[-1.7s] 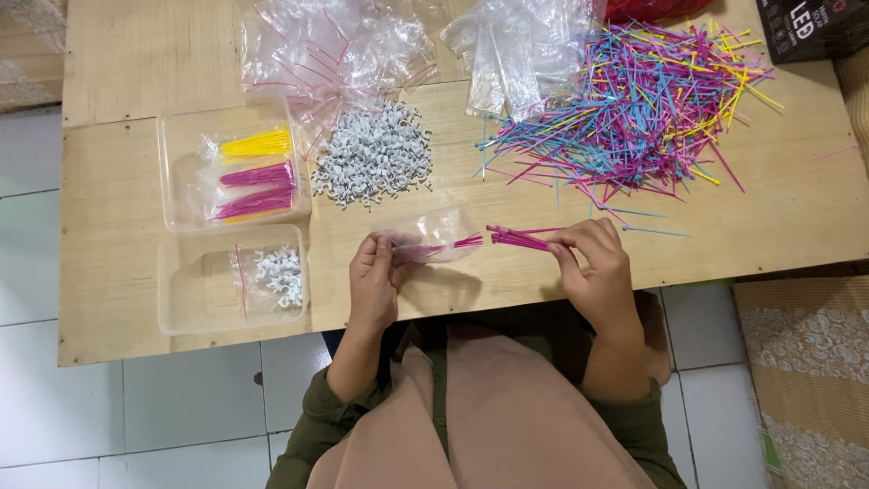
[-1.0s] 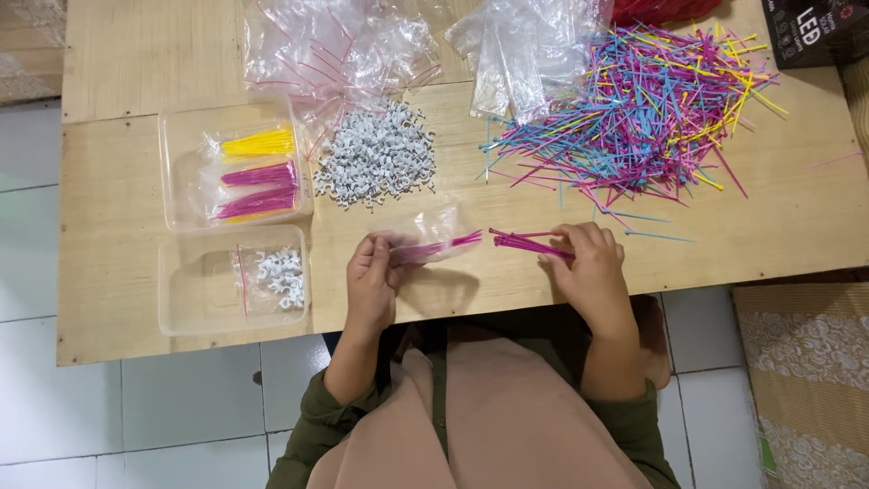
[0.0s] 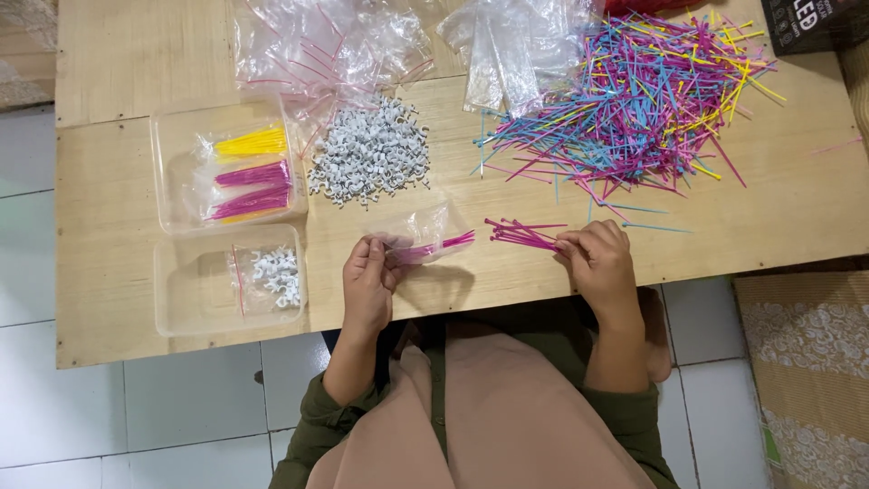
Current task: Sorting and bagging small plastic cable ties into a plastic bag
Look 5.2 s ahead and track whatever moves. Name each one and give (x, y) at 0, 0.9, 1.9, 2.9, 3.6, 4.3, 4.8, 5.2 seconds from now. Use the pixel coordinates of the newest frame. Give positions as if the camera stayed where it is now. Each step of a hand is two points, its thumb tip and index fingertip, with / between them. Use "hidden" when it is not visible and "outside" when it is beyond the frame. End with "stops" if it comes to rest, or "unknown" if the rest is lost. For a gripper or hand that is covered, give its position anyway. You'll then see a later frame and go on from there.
small clear plastic bag with pink cable ties: (421, 238) (424, 241) (446, 247) (430, 242) (432, 242) (448, 242) (429, 235) (431, 236)
left hand: (375, 243)/(387, 240) (373, 242)/(385, 238) (401, 240)/(414, 241) (379, 249)/(388, 252) (382, 244)/(390, 249) (398, 242)/(409, 243) (380, 243)/(390, 242) (382, 247)/(390, 248)
right hand: (556, 243)/(559, 241) (539, 252)/(545, 236) (483, 246)/(481, 258) (547, 235)/(549, 236) (573, 225)/(571, 227) (544, 233)/(542, 230) (559, 236)/(560, 236) (583, 229)/(577, 229)

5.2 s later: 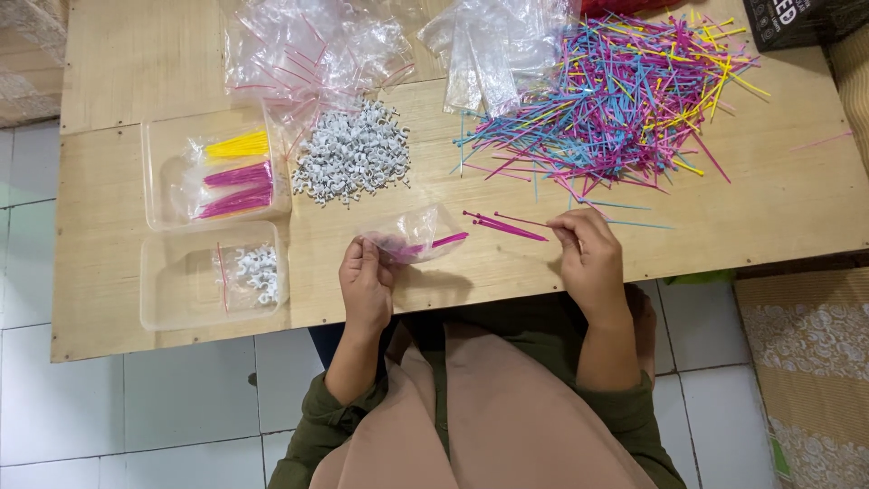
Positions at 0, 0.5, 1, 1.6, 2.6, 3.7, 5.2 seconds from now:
small clear plastic bag with pink cable ties: (414, 238) (443, 243) (412, 237) (426, 238) (407, 231) (428, 239) (438, 243)
left hand: (365, 248)/(374, 249) (397, 241)/(407, 246) (364, 249)/(374, 251) (376, 243)/(386, 247) (362, 244)/(370, 243) (379, 245)/(393, 242) (386, 245)/(399, 245)
right hand: (555, 226)/(548, 226) (484, 238)/(474, 238) (517, 234)/(524, 233) (543, 217)/(539, 218) (520, 236)/(528, 237) (506, 228)/(507, 225) (490, 228)/(489, 226)

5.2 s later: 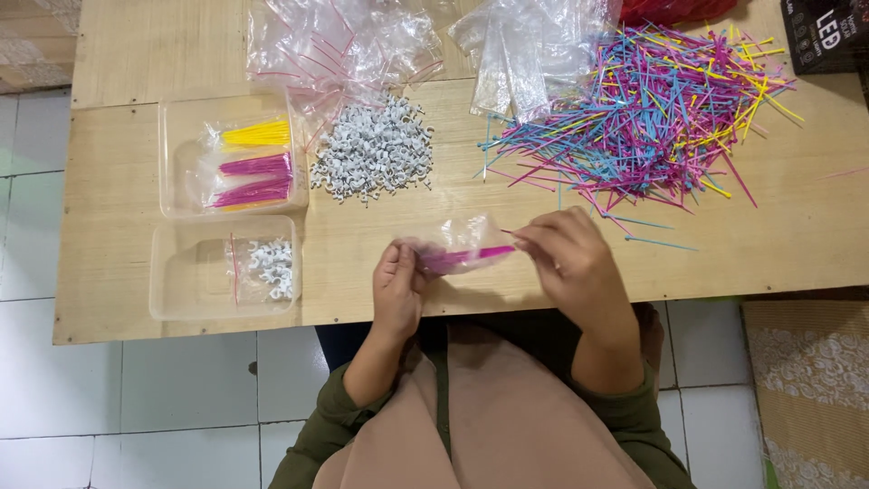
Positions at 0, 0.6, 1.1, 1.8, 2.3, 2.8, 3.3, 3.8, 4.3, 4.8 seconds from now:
small clear plastic bag with pink cable ties: (455, 247) (421, 235) (434, 244) (453, 252) (478, 267) (450, 259) (466, 296) (463, 313) (450, 253) (466, 266)
single pink cable tie: hidden (517, 236) (534, 229) hidden hidden hidden hidden hidden hidden hidden
left hand: (402, 246)/(414, 247) (373, 245)/(382, 244) (385, 249)/(396, 249) (401, 252)/(412, 248) (450, 268)/(442, 262) (410, 245)/(410, 248) (439, 257)/(437, 258) (433, 254)/(441, 266) (396, 240)/(416, 248) (422, 257)/(422, 257)
right hand: (516, 241)/(515, 239) (529, 240)/(539, 242) (564, 231)/(554, 235) (490, 297)/(518, 202) (463, 276)/(472, 262) (535, 238)/(538, 234) (476, 266)/(486, 270) (490, 290)/(503, 294) (468, 278)/(488, 220) (518, 221)/(506, 208)

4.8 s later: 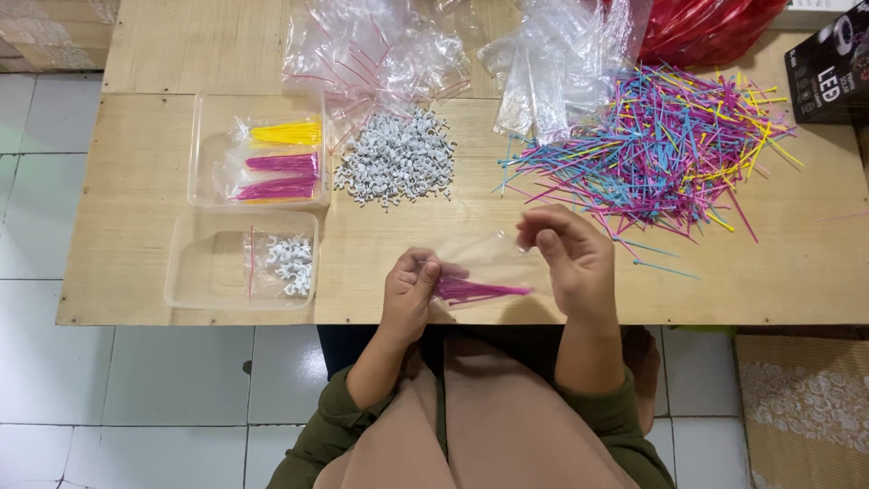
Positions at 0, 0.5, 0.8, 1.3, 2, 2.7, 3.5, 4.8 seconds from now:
small clear plastic bag with pink cable ties: (481, 272) (488, 292) (490, 288) (489, 268) (472, 242) (477, 290) (451, 246) (477, 262)
left hand: (435, 261)/(435, 261) (447, 274)/(449, 273) (445, 274)/(445, 273) (461, 280)/(452, 258) (442, 259)/(436, 241) (469, 249)/(489, 240) (470, 238)/(455, 203) (465, 267)/(465, 236)
right hand: (538, 230)/(526, 217) (516, 265)/(508, 263) (526, 250)/(530, 242) (506, 238)/(507, 238) (519, 294)/(497, 204) (472, 312)/(460, 306) (446, 288)/(435, 244) (455, 297)/(460, 283)

